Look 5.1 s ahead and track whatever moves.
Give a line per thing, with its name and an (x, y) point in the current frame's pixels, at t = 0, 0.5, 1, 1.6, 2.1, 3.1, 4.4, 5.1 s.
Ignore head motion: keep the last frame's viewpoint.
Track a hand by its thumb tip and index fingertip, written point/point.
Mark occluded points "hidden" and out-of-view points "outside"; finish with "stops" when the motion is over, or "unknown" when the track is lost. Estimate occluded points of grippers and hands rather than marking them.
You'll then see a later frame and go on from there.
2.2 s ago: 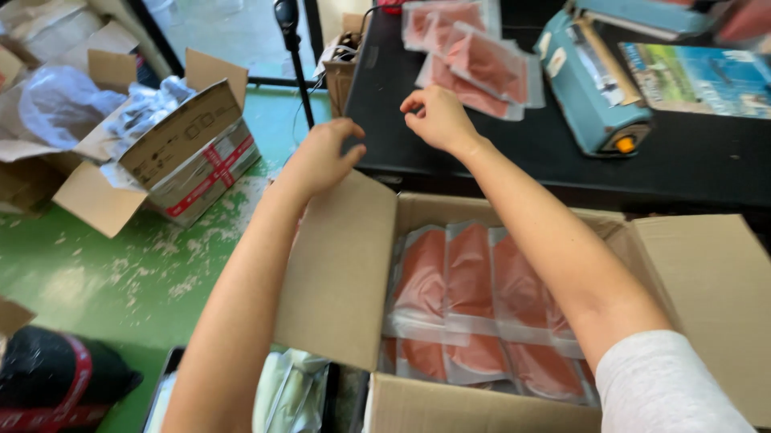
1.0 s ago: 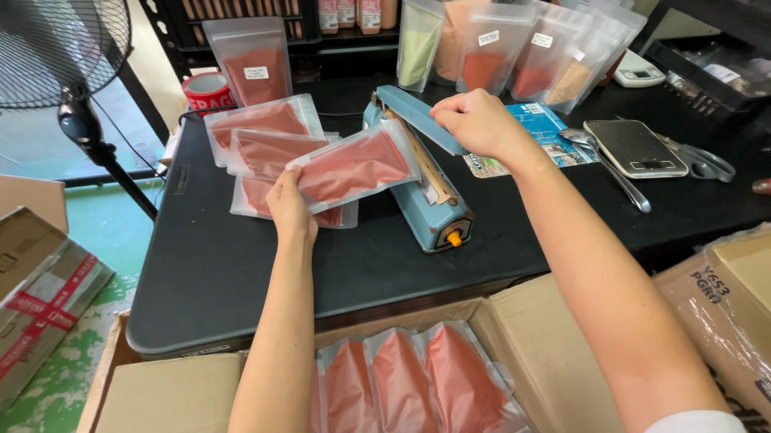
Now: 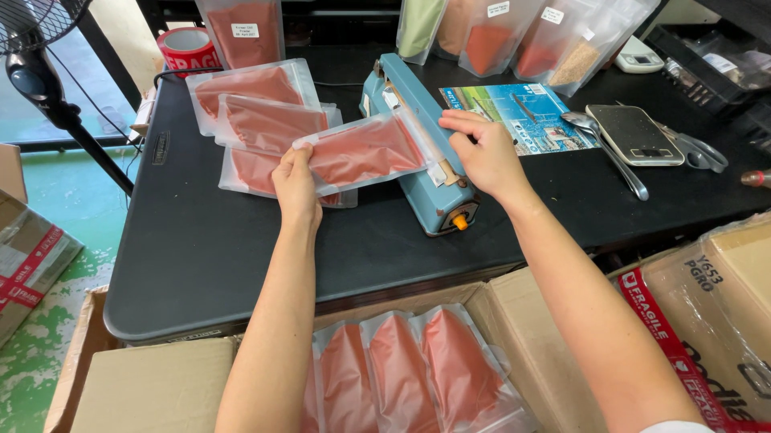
blue heat sealer with lever arm: (419, 138) (420, 134) (420, 134) (420, 134) (420, 135) (417, 136) (434, 144) (416, 139)
clear pouch of red powder: (364, 153) (365, 147) (366, 147) (366, 147) (365, 148) (366, 149) (344, 217) (344, 217)
clear pouch of red powder: (272, 124) (272, 124) (272, 124) (272, 124) (272, 124) (272, 124) (350, 151) (371, 152)
left hand: (313, 145)/(317, 144) (316, 138)/(322, 140) (315, 140)/(323, 141) (316, 140)/(323, 141) (317, 138)/(324, 141) (319, 139)/(328, 143) (278, 122)/(283, 155) (318, 139)/(322, 162)
right hand: (460, 137)/(438, 119) (461, 138)/(440, 117) (460, 137)/(440, 117) (460, 138)/(440, 118) (462, 139)/(438, 121) (457, 143)/(446, 152) (472, 115)/(463, 135) (453, 129)/(443, 145)

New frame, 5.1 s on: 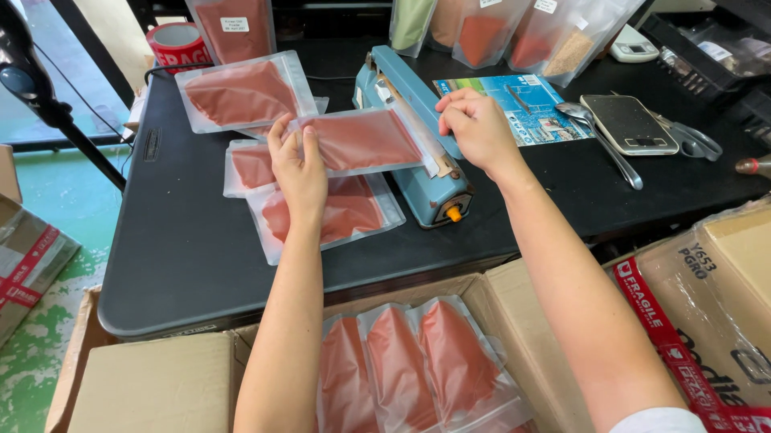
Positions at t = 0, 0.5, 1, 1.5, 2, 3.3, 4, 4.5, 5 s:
blue heat sealer with lever arm: (411, 130) (412, 129) (412, 129) (415, 131) (413, 131) (428, 146) (419, 144) stops
clear pouch of red powder: (361, 141) (360, 141) (360, 141) (365, 140) (370, 145) (365, 236) stops
clear pouch of red powder: (253, 167) (253, 167) (253, 167) (253, 167) (253, 167) (268, 159) (366, 148) stops
left hand: (310, 131)/(315, 155) (310, 129)/(315, 152) (309, 128)/(315, 150) (311, 130)/(318, 151) (313, 130)/(324, 152) (202, 131)/(211, 156) (297, 114)/(305, 149) (305, 115)/(313, 142) (302, 113)/(306, 148)
right hand: (448, 119)/(438, 135) (448, 129)/(438, 145) (447, 130)/(438, 145) (452, 132)/(443, 145) (456, 135)/(449, 150) (441, 114)/(473, 153) (446, 123)/(480, 145) (452, 138)/(459, 164) (454, 146)/(479, 163)

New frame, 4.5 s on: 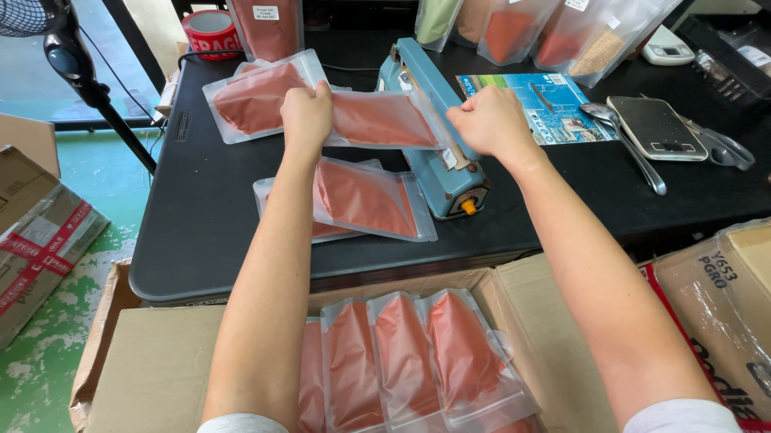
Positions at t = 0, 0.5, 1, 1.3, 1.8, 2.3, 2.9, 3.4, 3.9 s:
clear pouch of red powder: (318, 216) (318, 216) (318, 216) (318, 216) (318, 216) (318, 216) (223, 250) (70, 307) hidden
clear pouch of red powder: (370, 200) (370, 200) (370, 200) (370, 200) (370, 200) (370, 200) (248, 209) (74, 255) hidden
clear pouch of red powder: (381, 119) (381, 118) (382, 116) (379, 123) (380, 127) (378, 126) (245, 164) (26, 226) hidden
left hand: (322, 85)/(328, 112) (319, 82)/(321, 115) (321, 80)/(318, 111) (344, 135)/(320, 136) (346, 170)/(323, 130) (333, 161)/(326, 156) (212, 188)/(206, 179) (14, 255)/outside (136, 192)/(105, 176)
right hand: (459, 112)/(465, 137) (459, 117)/(481, 132) (464, 119)/(481, 136) (462, 107)/(478, 140) (467, 113)/(473, 147) (469, 65)/(486, 98) (277, 241)/(267, 169) (152, 242)/(122, 225) (133, 235)/(116, 200)

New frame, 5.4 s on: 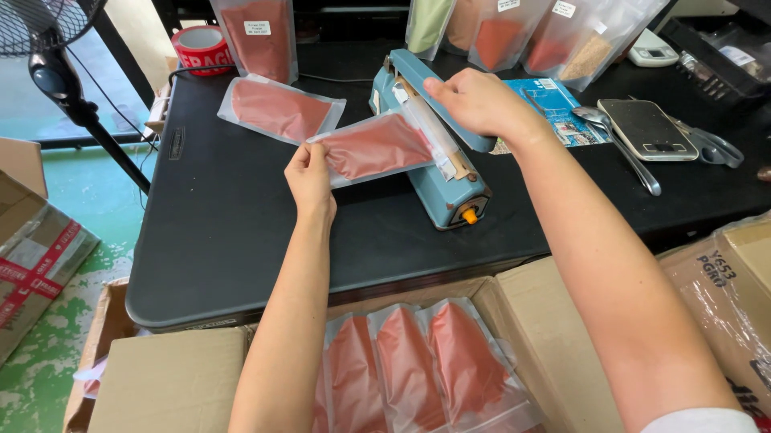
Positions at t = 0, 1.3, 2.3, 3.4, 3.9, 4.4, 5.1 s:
blue heat sealer with lever arm: (431, 135) (433, 135) (431, 134) (443, 149) (445, 142) (431, 140) (432, 139)
clear pouch of red powder: (376, 147) (377, 147) (378, 145) (361, 227) stops
clear pouch of red powder: (281, 109) (281, 109) (281, 109) (297, 123) (349, 123) (382, 149) (380, 148)
left hand: (323, 148)/(319, 167) (325, 148)/(319, 168) (328, 145)/(321, 164) (260, 112)/(228, 119) (290, 103)/(279, 118) (326, 136)/(323, 163) (327, 132)/(327, 158)
right hand: (425, 79)/(469, 101) (437, 101)/(446, 102) (437, 113)/(449, 100) (444, 104)/(450, 99) (438, 91)/(442, 95) (433, 94)/(474, 115) (442, 106)/(447, 111)

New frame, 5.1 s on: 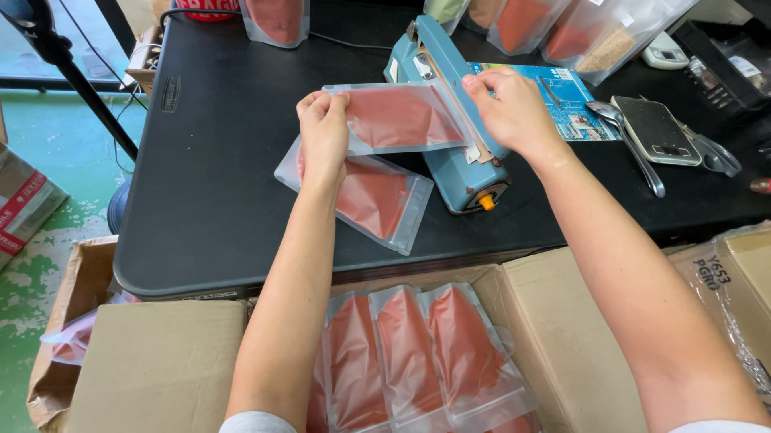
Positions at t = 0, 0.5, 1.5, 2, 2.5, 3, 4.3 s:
blue heat sealer with lever arm: (446, 114) (445, 114) (466, 112) (474, 120) (482, 165) (473, 176) (473, 176)
clear pouch of red powder: (367, 196) (367, 196) (367, 196) (367, 196) (367, 196) (254, 212) hidden
clear pouch of red powder: (395, 117) (395, 117) (407, 119) (406, 126) (343, 141) (237, 149) hidden
pair of red powder pouches: (343, 358) (343, 358) (343, 358) (343, 358) (343, 358) (343, 358) (308, 315)
pair of red powder pouches: (438, 349) (438, 349) (438, 349) (438, 349) (438, 349) (438, 349) (424, 307)
left hand: (341, 93)/(340, 121) (342, 96)/(337, 123) (350, 97)/(347, 123) (352, 108)/(346, 126) (314, 125)/(287, 123) (202, 176)/(188, 163) (319, 287)/(317, 254)
right hand: (467, 78)/(468, 85) (467, 76)/(468, 83) (479, 89)/(500, 139) (485, 99)/(495, 144) (483, 92)/(496, 92) (244, 268)/(236, 197) (396, 303)/(381, 246)

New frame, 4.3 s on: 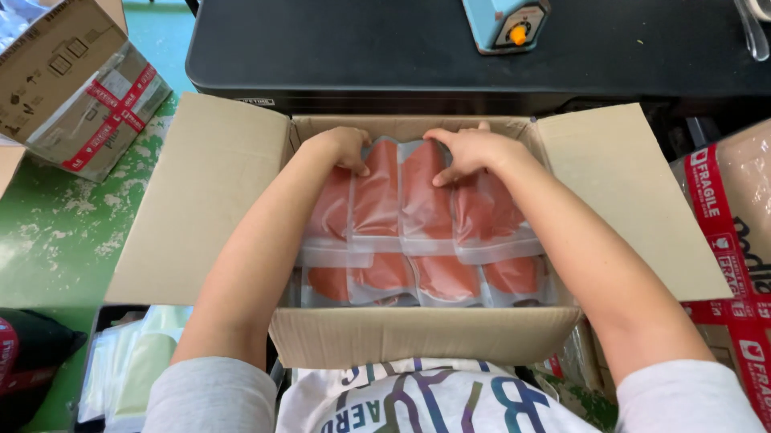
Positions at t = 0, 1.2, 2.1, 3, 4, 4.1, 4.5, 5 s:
pair of red powder pouches: (355, 202) (334, 70) (322, 81) (358, 129) (358, 129) (358, 129) hidden hidden
pair of red powder pouches: (464, 202) (436, 33) outside outside outside outside outside hidden
pair of red powder pouches: (478, 279) (478, 279) (478, 279) (458, 248) (354, 16) (351, 38) outside (369, 23)
pair of red powder pouches: (358, 279) (358, 279) (358, 279) (345, 257) (353, 304) (353, 304) (353, 304) (345, 249)
left hand: (366, 173)/(367, 145) (303, 35)/(291, 30) (282, 67)/(263, 49) (377, 192)/(353, 194) (343, 74)/outside (353, 83)/(329, 39) (346, 68)/(337, 6) (353, 146)/(350, 150)
right hand: (433, 185)/(426, 133) outside (343, 101)/(352, 88) (424, 209)/(442, 203) outside/(421, 4) (414, 20)/(415, 39) (353, 85)/(358, 95) (324, 211)/(338, 197)

